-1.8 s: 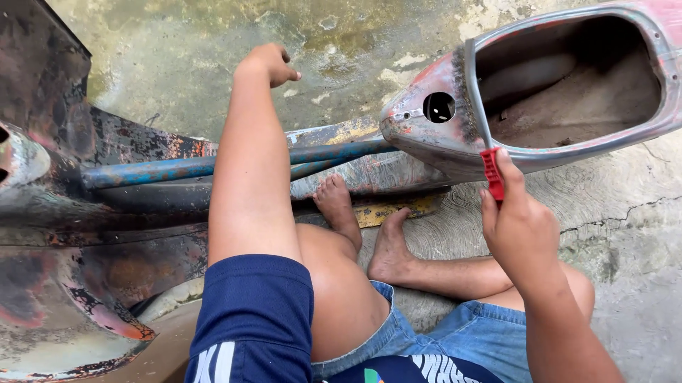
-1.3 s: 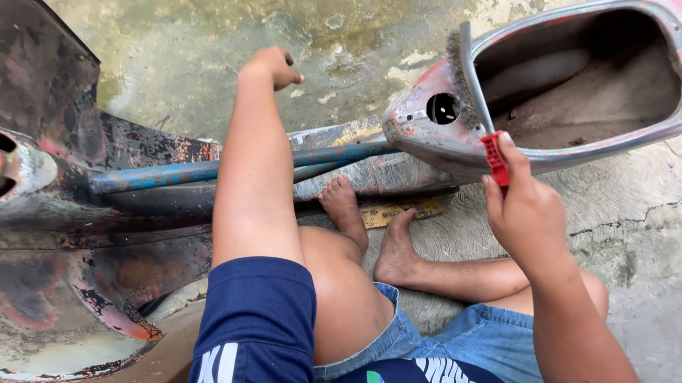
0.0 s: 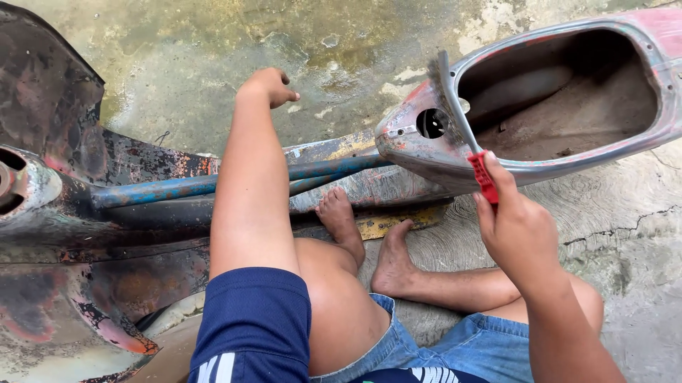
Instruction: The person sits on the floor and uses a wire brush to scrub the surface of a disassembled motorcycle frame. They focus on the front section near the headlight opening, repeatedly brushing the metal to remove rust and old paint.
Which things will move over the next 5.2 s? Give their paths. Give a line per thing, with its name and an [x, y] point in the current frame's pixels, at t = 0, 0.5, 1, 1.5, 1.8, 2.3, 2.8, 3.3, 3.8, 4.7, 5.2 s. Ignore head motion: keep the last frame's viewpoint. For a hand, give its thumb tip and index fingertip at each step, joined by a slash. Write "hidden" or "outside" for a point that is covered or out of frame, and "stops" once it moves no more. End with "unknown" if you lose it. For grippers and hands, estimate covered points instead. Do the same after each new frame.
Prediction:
wire brush with red handle: [466, 132] [465, 139] [471, 122] [490, 138] [505, 185] [469, 97] [481, 140] [468, 80] [422, 55] [468, 144] [443, 137]
right hand: [479, 197]/[489, 156] [482, 207]/[491, 166] [479, 184]/[492, 143] [498, 206]/[513, 164] [518, 254]/[535, 217] [482, 162]/[495, 120] [502, 204]/[509, 164] [501, 116]/[501, 75] [454, 81]/[443, 55] [491, 201]/[497, 165] [473, 182]/[464, 144]

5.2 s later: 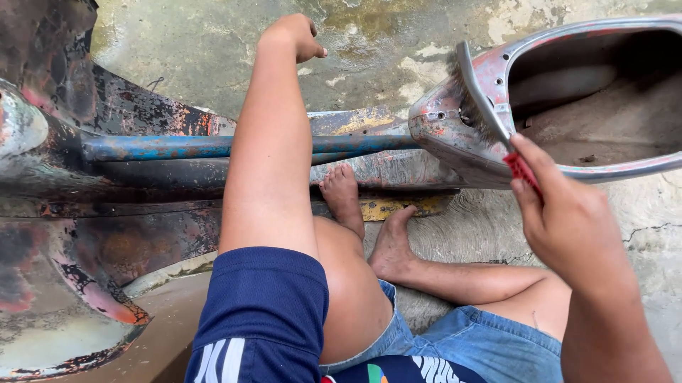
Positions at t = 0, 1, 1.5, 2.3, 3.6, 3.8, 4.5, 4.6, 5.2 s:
wire brush with red handle: [496, 128] [479, 102] [463, 118] [470, 104] [468, 152] [471, 166] [468, 157] [467, 156] [458, 134]
right hand: [520, 182]/[519, 138] [494, 167]/[493, 111] [482, 196]/[479, 139] [491, 181]/[479, 122] [489, 231]/[481, 179] [491, 242]/[487, 192] [477, 232]/[484, 188] [473, 231]/[483, 187] [463, 207]/[471, 160]

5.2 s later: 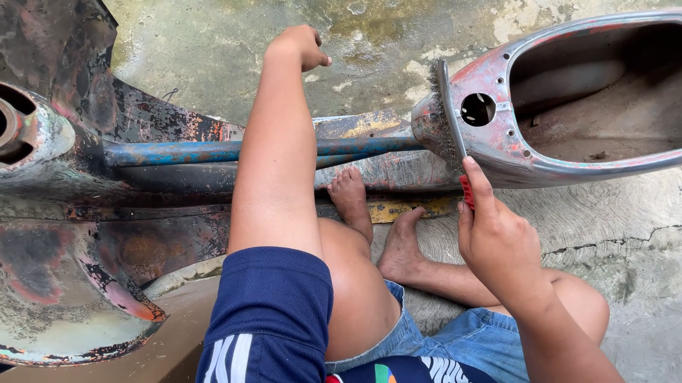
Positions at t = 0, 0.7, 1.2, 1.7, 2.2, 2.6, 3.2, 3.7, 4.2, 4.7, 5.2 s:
wire brush with red handle: [456, 135] [461, 146] [460, 158] [455, 145] [453, 142] [455, 141] [458, 151] [457, 137] [458, 151] [455, 156] [464, 177]
right hand: [464, 207]/[470, 160] [467, 216]/[475, 172] [472, 228]/[476, 186] [466, 213]/[470, 172] [465, 211]/[469, 168] [466, 206]/[470, 167] [469, 217]/[474, 176] [468, 207]/[472, 163] [468, 219]/[473, 175] [466, 225]/[470, 183] [476, 239]/[480, 204]

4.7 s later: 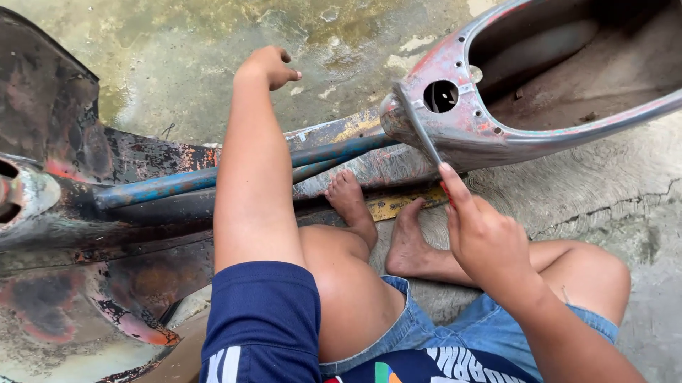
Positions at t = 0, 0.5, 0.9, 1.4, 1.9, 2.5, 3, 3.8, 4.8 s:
wire brush with red handle: [427, 145] [441, 163] [422, 137] [477, 143] [490, 172] [541, 167] [522, 163] [466, 182] [496, 188]
left hand: [299, 75]/[288, 61] [300, 74]/[287, 59] [301, 76]/[289, 62] [300, 76]/[287, 60] [302, 77]/[289, 61] [301, 73]/[289, 58] [298, 75]/[285, 59] [285, 73]/[273, 59] [291, 73]/[280, 58]
right hand: [451, 210]/[446, 168] [464, 222]/[460, 187] [443, 197]/[439, 160] [485, 193]/[497, 162] [484, 202]/[493, 193] [491, 169]/[509, 180] [479, 178]/[490, 201] [459, 192]/[470, 213] [470, 206]/[475, 221]

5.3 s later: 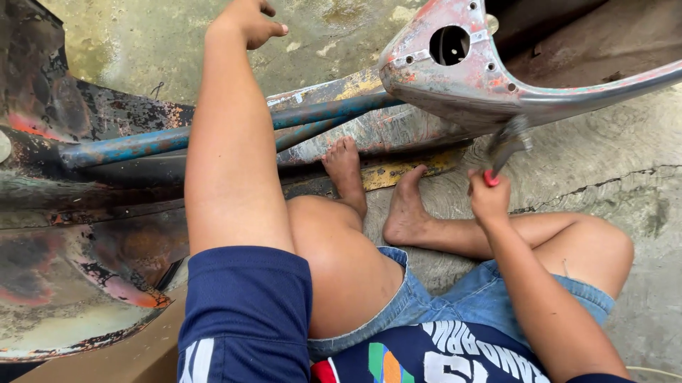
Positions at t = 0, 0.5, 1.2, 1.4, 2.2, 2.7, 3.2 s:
wire brush with red handle: [503, 155] [507, 141] [513, 100] [500, 107] [465, 128] [393, 158] [382, 149]
left hand: [285, 29]/[273, 11] [287, 26]/[273, 10] [248, 81]/[232, 63] [254, 89]/[234, 62] [257, 107]/[240, 107] [245, 96]/[224, 82] [217, 31]/[195, 4]
right hand: [472, 171]/[473, 189] [462, 161]/[473, 177] [460, 133]/[470, 153] [455, 139]/[461, 159] [430, 158]/[435, 175] [401, 193]/[396, 193] [387, 176]/[382, 189]

